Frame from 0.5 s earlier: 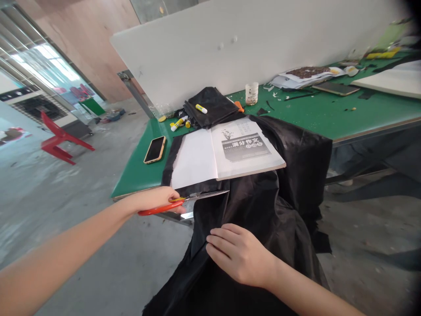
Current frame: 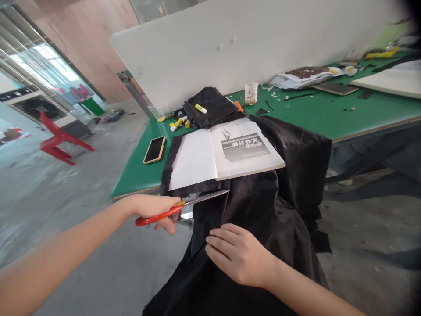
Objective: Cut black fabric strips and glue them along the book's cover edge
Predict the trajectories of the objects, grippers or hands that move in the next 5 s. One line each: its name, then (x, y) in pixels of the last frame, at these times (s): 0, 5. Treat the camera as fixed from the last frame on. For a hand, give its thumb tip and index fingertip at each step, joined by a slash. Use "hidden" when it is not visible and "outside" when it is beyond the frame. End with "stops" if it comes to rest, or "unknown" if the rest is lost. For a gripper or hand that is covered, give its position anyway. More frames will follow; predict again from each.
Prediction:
red and yellow handled scissors: (182, 205) (201, 195)
left hand: (171, 234)/(174, 217) (200, 209)/(192, 206)
right hand: (213, 255)/(209, 251) (204, 265)/(208, 265)

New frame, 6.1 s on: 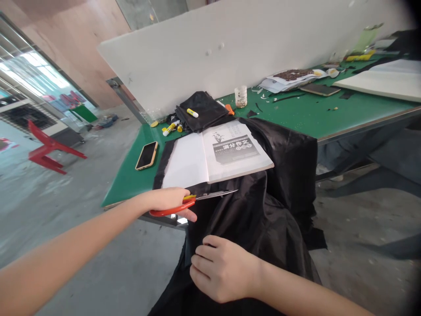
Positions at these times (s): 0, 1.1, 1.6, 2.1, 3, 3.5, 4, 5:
red and yellow handled scissors: (195, 199) (200, 198) (200, 199) (203, 200) (207, 201) (209, 199) (211, 200) (213, 201)
left hand: (194, 218)/(185, 207) (202, 207)/(193, 208) (199, 213)/(190, 210) unknown
right hand: (196, 274)/(203, 273) (197, 276)/(203, 275) (196, 279)/(202, 279) (195, 281)/(202, 280) (196, 281)/(203, 282) (196, 283)/(203, 284) (195, 285)/(202, 285) (196, 289)/(203, 291)

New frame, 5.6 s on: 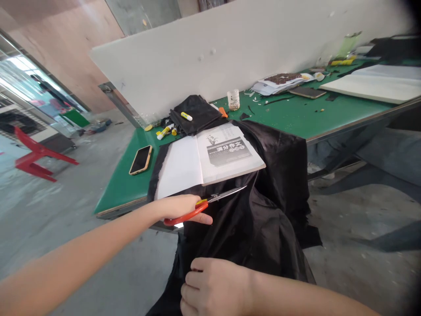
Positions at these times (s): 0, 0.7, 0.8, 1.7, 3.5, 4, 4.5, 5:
red and yellow handled scissors: (207, 203) (210, 198) (209, 199) (211, 196) (217, 192) (216, 195) (195, 204) (205, 224)
large black fabric sheet: (249, 228) (250, 228) (249, 229) (250, 231) hidden hidden hidden (230, 211)
left hand: (208, 218)/(196, 214) (211, 207)/(200, 214) (211, 207)/(199, 212) (203, 220)/(197, 208) (220, 205)/(199, 207) (222, 206)/(198, 209) (192, 211)/(177, 214) (212, 242)/(203, 237)
right hand: (188, 301)/(196, 302) (188, 304)/(197, 305) (187, 308)/(196, 307) outside unknown

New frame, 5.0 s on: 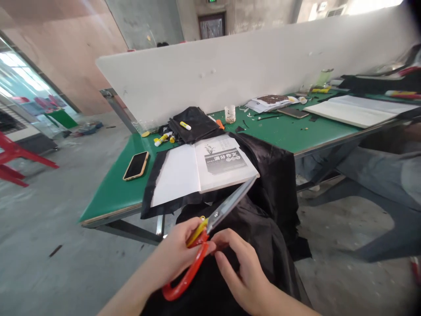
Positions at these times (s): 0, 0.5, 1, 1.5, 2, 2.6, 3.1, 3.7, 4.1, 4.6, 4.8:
red and yellow handled scissors: (206, 228) (250, 200) (274, 198) (281, 207) (316, 202) (337, 192) (300, 165) (299, 162) (342, 114) (301, 93) (290, 111)
large black fabric sheet: (249, 224) (249, 224) (249, 224) (249, 224) (242, 235) (266, 234) (272, 214) (269, 196) (274, 183) (276, 177) (275, 179)
left hand: (213, 245)/(203, 242) (254, 215)/(258, 206) (263, 216)/(279, 207) (272, 217)/(291, 206) (240, 209)/(234, 200) (257, 219)/(261, 216) (270, 207)/(271, 206) (267, 202)/(269, 196) (269, 201)/(271, 194) (271, 200)/(274, 197) (271, 199)/(275, 195)
right hand: (221, 259)/(212, 251) (257, 220)/(255, 203) (266, 221)/(267, 202) (263, 218)/(266, 200) (295, 203)/(300, 196) (312, 195)/(320, 199) (293, 165)/(295, 174) (286, 162)/(293, 167) (317, 122)/(329, 123) (302, 99)/(309, 95) (290, 112)/(297, 111)

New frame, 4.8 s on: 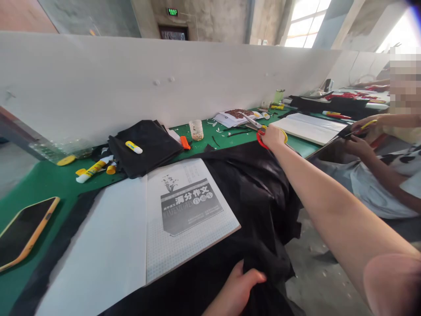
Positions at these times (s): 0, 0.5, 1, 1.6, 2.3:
red and yellow handled scissors: (261, 130) (255, 176) (243, 173) (239, 159) (320, 244)
large black fabric sheet: (260, 228) (259, 242) (258, 247) (259, 253) (253, 264)
left hand: (262, 277)/(266, 261) (261, 277)/(263, 264) (257, 283)/(261, 269) (268, 306)/(273, 280) (283, 295)/(284, 273)
right hand: (262, 132)/(268, 131) (248, 186)/(259, 180) (251, 178)/(251, 173) (248, 160)/(247, 155) (307, 234)/(290, 249)

